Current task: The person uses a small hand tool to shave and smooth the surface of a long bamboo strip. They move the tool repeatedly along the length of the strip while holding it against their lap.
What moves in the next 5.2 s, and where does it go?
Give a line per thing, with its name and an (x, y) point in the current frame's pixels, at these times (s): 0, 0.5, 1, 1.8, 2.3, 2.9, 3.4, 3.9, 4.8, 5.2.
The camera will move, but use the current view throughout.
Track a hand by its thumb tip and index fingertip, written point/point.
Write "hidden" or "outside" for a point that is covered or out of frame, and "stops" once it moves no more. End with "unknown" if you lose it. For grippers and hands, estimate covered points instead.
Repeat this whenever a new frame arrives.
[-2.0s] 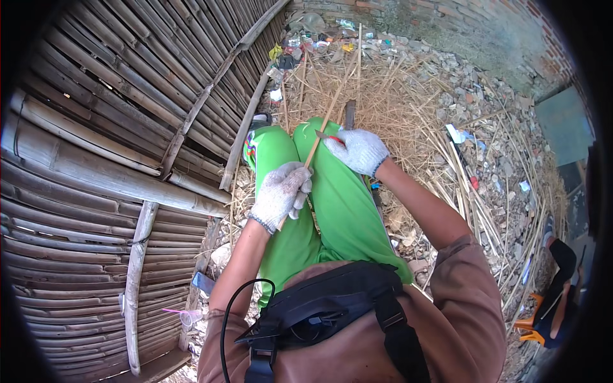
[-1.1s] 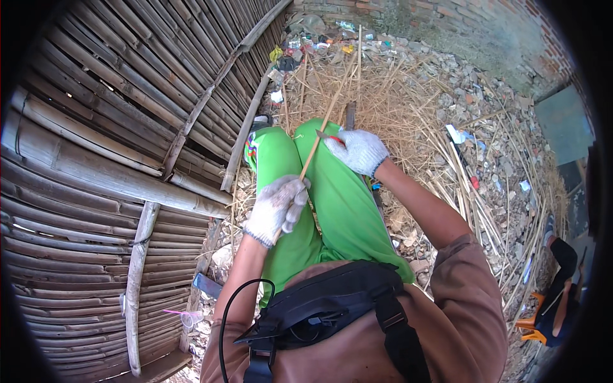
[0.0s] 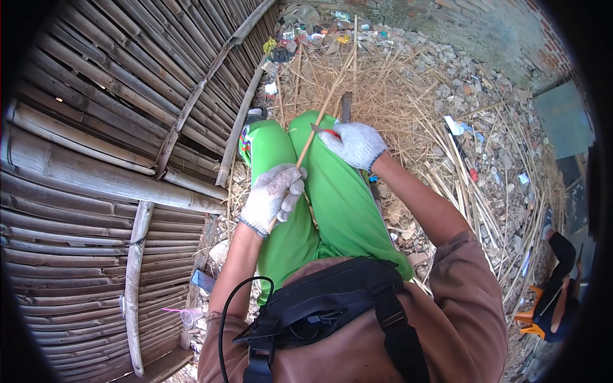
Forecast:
long thin bamboo strip: (319, 121) (306, 150) (314, 124) (323, 113) (305, 148) (323, 114) (305, 147) (313, 130) (303, 146) (321, 111)
left hand: (295, 171)/(303, 177) (261, 242)/(271, 239) (294, 177)/(300, 180) (296, 169)/(304, 174) (266, 249)/(269, 248) (291, 176)/(297, 178) (262, 256)/(259, 244) (269, 221)/(266, 214) (249, 251)/(248, 246) (292, 180)/(288, 175)

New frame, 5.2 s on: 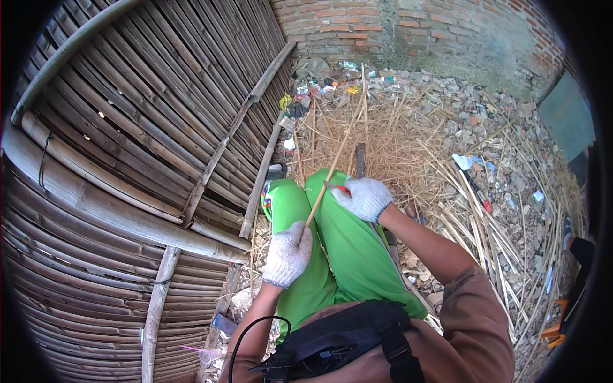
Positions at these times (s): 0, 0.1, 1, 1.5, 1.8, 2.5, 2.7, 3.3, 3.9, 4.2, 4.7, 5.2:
long thin bamboo strip: (331, 170) (332, 176) (333, 172) (319, 213) (324, 190) (316, 215) (321, 198) (321, 212) (329, 175) (327, 191) (322, 192) (328, 192)
left hand: (308, 234)/(305, 230) (305, 240)/(302, 234) (312, 225)/(318, 224) (272, 306)/(277, 302) (299, 250)/(301, 245) (270, 303)/(278, 302) (289, 266)/(295, 266) (274, 293)/(277, 291) (303, 228)/(309, 231) (289, 257)/(295, 257) (290, 265)/(294, 265) (285, 270)/(287, 272)

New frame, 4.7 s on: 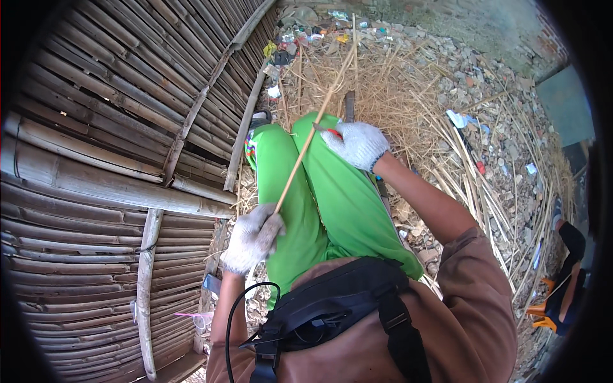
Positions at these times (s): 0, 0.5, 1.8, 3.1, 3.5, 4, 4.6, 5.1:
long thin bamboo strip: (311, 135) (318, 134) (308, 148) (333, 108) (322, 133) (324, 119) (306, 156) (328, 106)
left hand: (277, 217)/(282, 216) (272, 223)/(274, 224) (258, 243)/(258, 232) (305, 158)/(307, 159) (271, 219)/(275, 218) (282, 204)/(280, 191) (250, 260)/(247, 246) (304, 155)/(302, 152)

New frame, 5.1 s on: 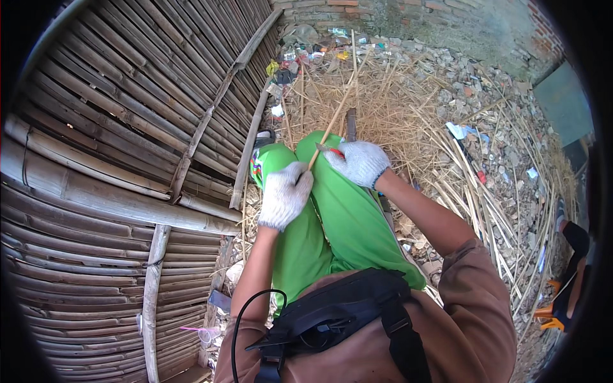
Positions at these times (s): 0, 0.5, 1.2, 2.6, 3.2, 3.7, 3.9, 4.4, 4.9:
long thin bamboo strip: (330, 126) (312, 168) (327, 127) (314, 166) (332, 126) (307, 174) (308, 169) (331, 126) (311, 169)
left hand: (309, 175)/(307, 172) (260, 272)/(258, 260) (301, 190)/(302, 191) (265, 255)/(265, 245) (305, 184)/(301, 182) (255, 274)/(255, 265) (254, 266)/(252, 255) (300, 184)/(297, 177) (257, 273)/(254, 264)

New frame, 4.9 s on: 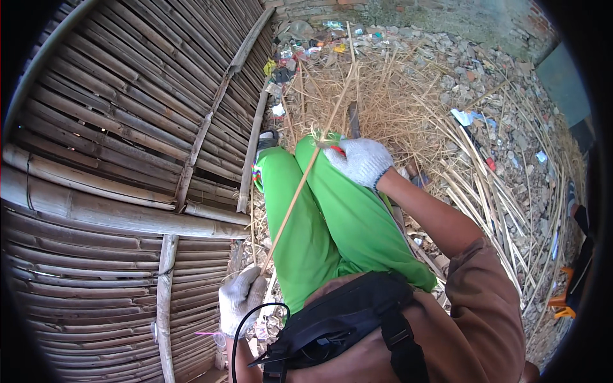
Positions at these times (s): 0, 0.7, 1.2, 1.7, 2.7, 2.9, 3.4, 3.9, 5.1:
long thin bamboo strip: (308, 169) (323, 144) (323, 135) (323, 143) (326, 141) (308, 169) (324, 127) (311, 166) (309, 172)
left hand: (261, 279)/(258, 270) (277, 237)/(275, 229) (287, 221)/(285, 216) (280, 237)/(278, 235) (288, 220)/(286, 213) (262, 276)/(260, 268) (293, 212)/(291, 206) (265, 272)/(263, 261) (266, 283)/(267, 279)

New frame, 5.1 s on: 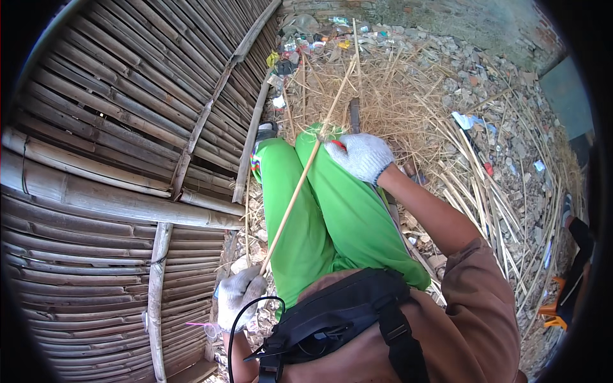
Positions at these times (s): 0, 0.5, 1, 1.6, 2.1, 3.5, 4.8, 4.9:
long thin bamboo strip: (309, 165) (329, 117) (308, 159) (327, 126) (308, 153) (333, 116) (308, 161) (306, 165)
left hand: (261, 274)/(262, 270) (302, 181)/(299, 179) (256, 268)/(256, 261) (291, 201)/(290, 206) (265, 256)/(261, 242) (305, 166)/(298, 174) (255, 261)/(252, 259) (250, 272)/(247, 267)

